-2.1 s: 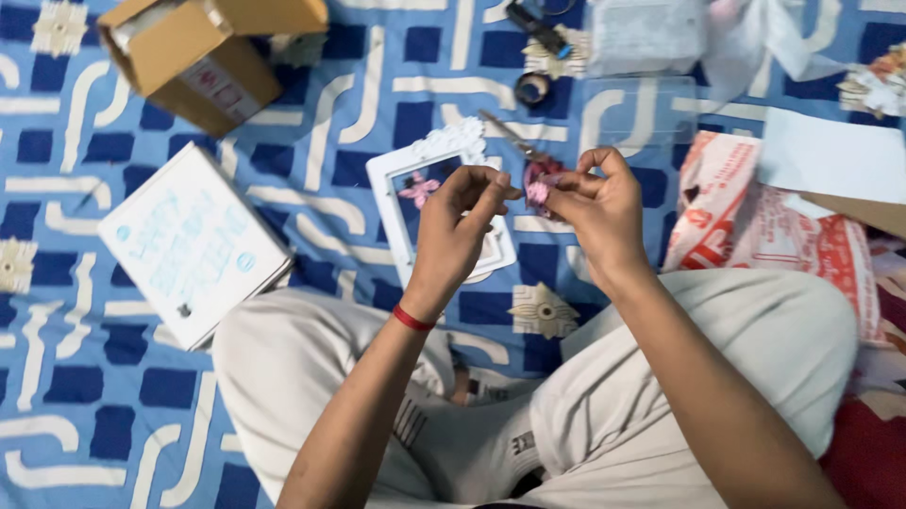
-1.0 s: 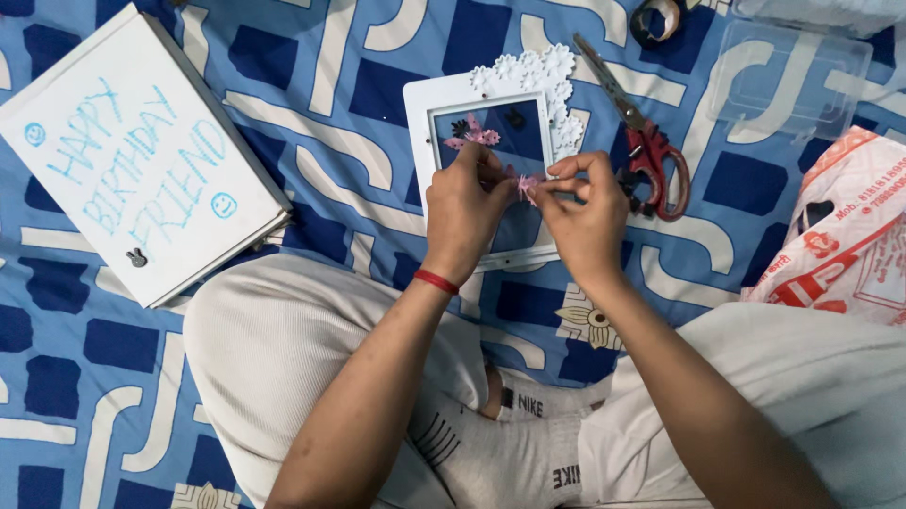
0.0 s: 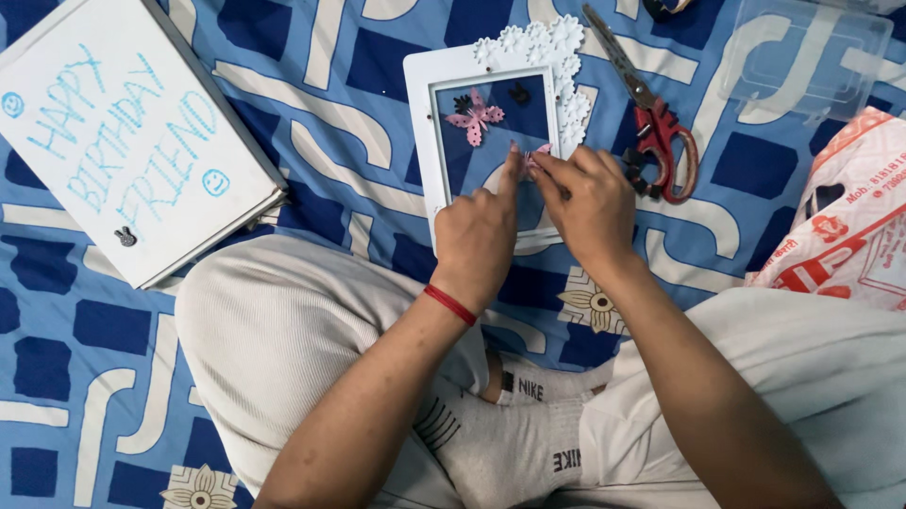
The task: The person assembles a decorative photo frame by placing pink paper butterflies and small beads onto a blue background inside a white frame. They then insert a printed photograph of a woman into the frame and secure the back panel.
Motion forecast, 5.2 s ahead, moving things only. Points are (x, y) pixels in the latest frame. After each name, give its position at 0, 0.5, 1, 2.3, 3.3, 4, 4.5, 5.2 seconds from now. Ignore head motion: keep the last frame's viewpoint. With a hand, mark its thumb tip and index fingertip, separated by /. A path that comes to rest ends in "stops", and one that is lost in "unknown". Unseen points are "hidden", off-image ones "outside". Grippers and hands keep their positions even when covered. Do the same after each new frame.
pink paper butterfly: (532, 158) (528, 156) (526, 154) (524, 150) (519, 155) (530, 183) stops
small black bunny charm: (126, 236) (126, 236) (126, 236) (126, 236) (126, 236) (126, 236) (153, 260) (225, 227)
left hand: (496, 207)/(511, 145) (497, 194)/(509, 136) (503, 205)/(506, 148) (502, 210)/(504, 146) (510, 206)/(502, 218) (429, 233)/(404, 248) (110, 336)/(101, 334) (198, 259)/(184, 257)
right hand: (534, 172)/(537, 154) (539, 175)/(538, 150) (533, 191)/(530, 161) (530, 186)/(528, 160) (532, 187)/(535, 175) (491, 249)/(503, 238) (267, 329)/(277, 308) (391, 297)/(400, 282)

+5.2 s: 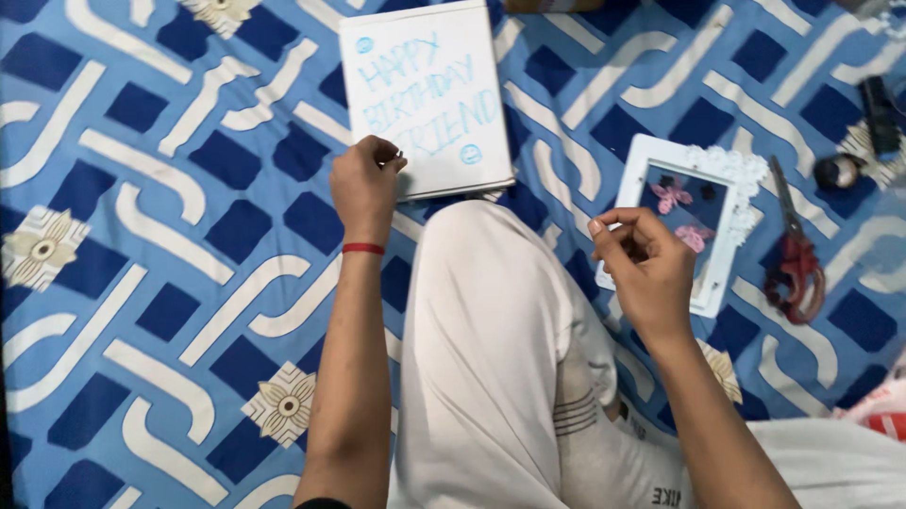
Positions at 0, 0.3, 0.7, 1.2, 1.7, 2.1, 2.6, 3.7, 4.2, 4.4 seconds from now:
pink paper butterfly: (694, 236) (694, 236) (694, 236) (694, 236) (694, 236) (694, 236) (694, 236) (674, 190) stops
small black bunny charm: (398, 154) (542, 147) (656, 215) (656, 232) (648, 190) (650, 178) (654, 177) (692, 162) stops
left hand: (401, 158)/(393, 151) (545, 156)/(539, 138) (653, 217)/(648, 203) (641, 233)/(631, 216) (610, 251)/(590, 239) (613, 248)/(591, 239) (616, 251)/(591, 240) stops
right hand: (596, 226)/(598, 223) (644, 225)/(639, 212) (664, 246)/(654, 232) (649, 250)/(645, 244) (634, 205)/(637, 200) (630, 201)/(638, 194) (625, 204)/(638, 194) (654, 206)/(663, 192) stops

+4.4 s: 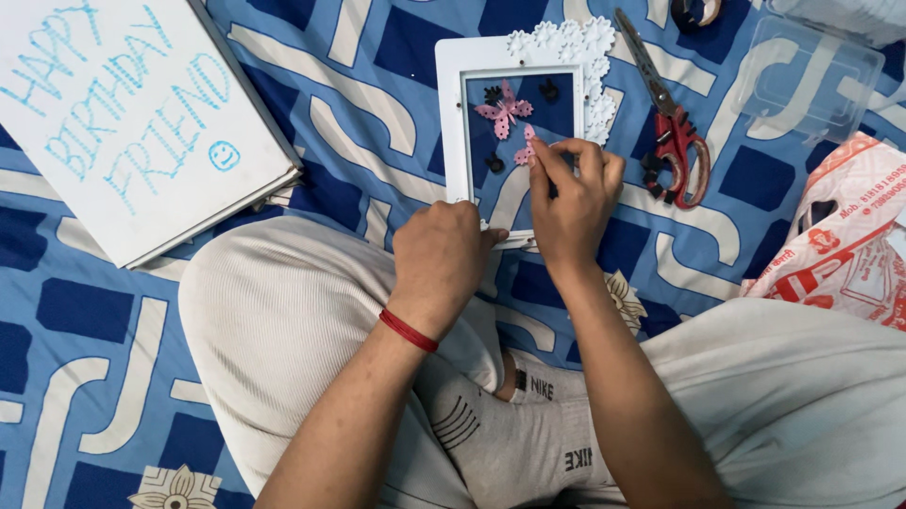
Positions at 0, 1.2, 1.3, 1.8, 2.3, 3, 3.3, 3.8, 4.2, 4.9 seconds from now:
pink paper butterfly: (529, 147) (522, 147) (522, 147) (523, 135) (522, 138) (523, 143) (535, 145) (588, 128) stops
left hand: (505, 236)/(468, 237) (486, 196)/(463, 196) (466, 187)/(460, 164) (493, 192)/(505, 144) (494, 193)/(505, 147) (495, 191)/(511, 148) (500, 188)/(518, 145) (515, 194)/(535, 145) (562, 175)/(591, 102) outside
right hand: (533, 161)/(531, 142) (545, 169)/(546, 150) (550, 169)/(555, 148) (511, 195)/(525, 149) (510, 197)/(526, 145) (510, 205)/(526, 153) (522, 200)/(534, 159) (579, 214)/(589, 170) (645, 166)/(663, 108) outside

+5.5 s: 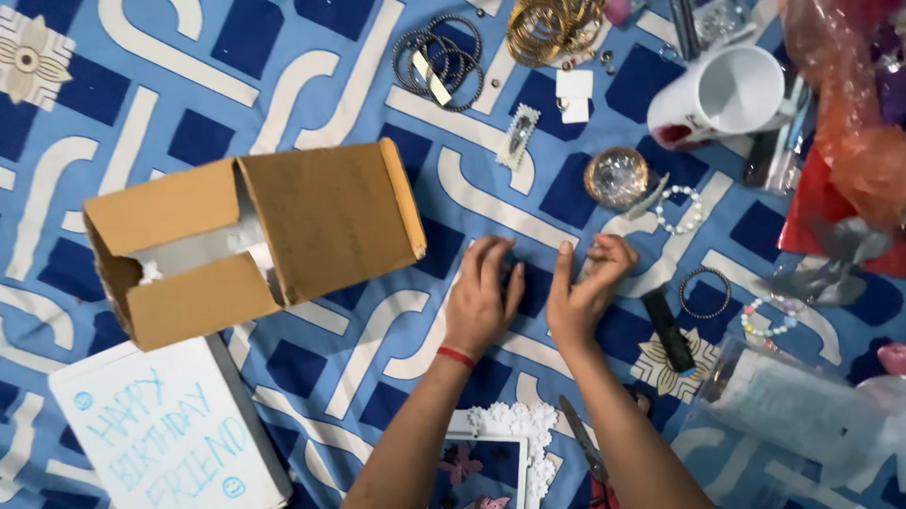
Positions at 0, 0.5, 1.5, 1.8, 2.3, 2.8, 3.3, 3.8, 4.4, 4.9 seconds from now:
white ceramic mug: (722, 96) (722, 96) (722, 96) (748, 85) (653, 85) (492, 126) (623, 53) (732, 2) stops
left hand: (518, 267)/(507, 240) (531, 238)/(510, 208) (611, 149)/(603, 109) (703, 166)/(705, 67) (637, 154)/(613, 128) (502, 192)/(469, 192) (586, 151)/(562, 133) (633, 152)/(607, 130) (584, 135)/(574, 128) (522, 217)/(516, 213)
right hand: (566, 246)/(599, 236) (554, 240)/(624, 217) (545, 244)/(603, 211) (537, 257)/(591, 222) (547, 248)/(592, 215) (533, 256)/(576, 222) (531, 255)/(570, 225) (528, 253)/(569, 243) (535, 237)/(578, 223) (570, 225)/(612, 201)

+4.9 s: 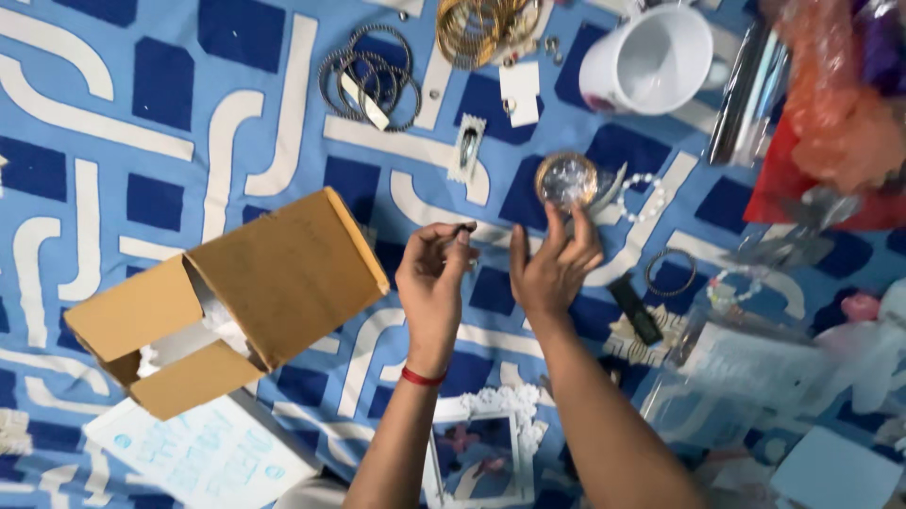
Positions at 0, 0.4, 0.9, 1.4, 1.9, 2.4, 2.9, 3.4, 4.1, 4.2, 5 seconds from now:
small silver earring: (466, 229) (506, 213) (507, 198) (502, 195) (496, 192) (496, 192) (496, 192) (496, 192) (496, 192) hidden hidden
black and white striped heart charm: hidden hidden hidden hidden hidden hidden hidden (507, 81) (489, 146) (479, 166) (424, 470)
small clear bottle with pink cap: outside outside outside outside (579, 3) (579, 3) (579, 3) (579, 3) (579, 3) (579, 3) hidden
bunch of thin gold bangles: (484, 25) (484, 25) (484, 25) (484, 25) outside outside (421, 2) (421, 2) (421, 2) (421, 2) hidden
left hand: (462, 237)/(457, 230) (502, 218)/(499, 207) (495, 231)/(506, 199) (586, 66)/outside (537, 4)/outside outside outside (503, 83)/(511, 64) (480, 150)/(486, 130) (469, 177)/(474, 152) (411, 498)/(368, 464)
right hand: (518, 226)/(554, 205) (521, 235)/(544, 216) (522, 229)/(545, 210) (517, 240)/(548, 218) (515, 233)/(544, 215) (514, 232)/(541, 211) (514, 229)/(540, 207) (515, 233)/(539, 212) (497, 220)/(526, 195) (489, 216)/(522, 192) (452, 448)/(436, 418)

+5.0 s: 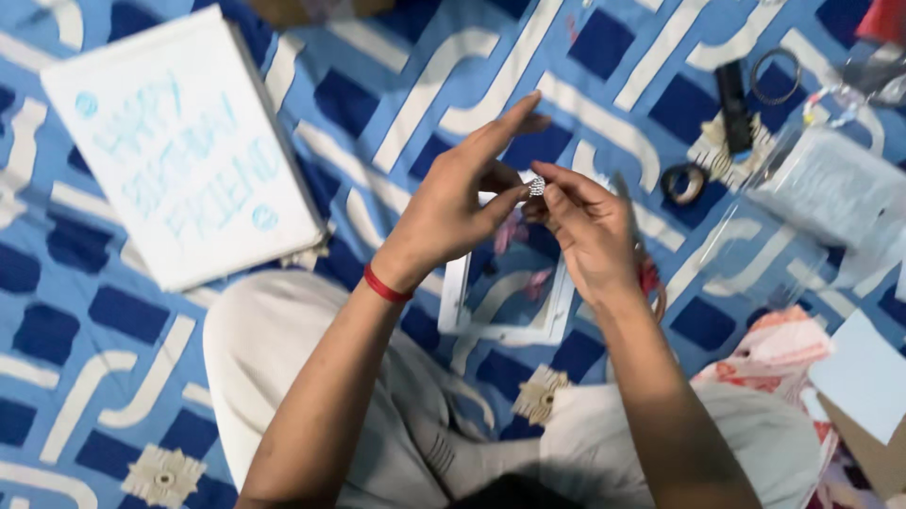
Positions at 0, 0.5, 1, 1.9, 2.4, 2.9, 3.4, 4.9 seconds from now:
pink paper butterfly: (538, 284) (538, 284) (538, 284) (450, 283) (443, 276) (466, 289) (462, 287) (454, 280)
black and white striped heart charm: (535, 187) (487, 287) (483, 281) (486, 284) (485, 287) (501, 278) (507, 280) (484, 270)
left hand: (523, 196)/(533, 87) (407, 334)/(410, 306) (419, 347)/(427, 309) (445, 311)/(457, 284) (442, 302)/(449, 271) (457, 327)/(454, 307) (460, 299)/(464, 280) (454, 312)/(451, 279)
right hand: (555, 191)/(539, 169) (498, 300)/(498, 280) (486, 293)/(491, 279) (487, 284)/(487, 279) (488, 289)/(486, 283) (511, 278)/(510, 274) (516, 279)/(513, 274) (493, 272)/(493, 265)

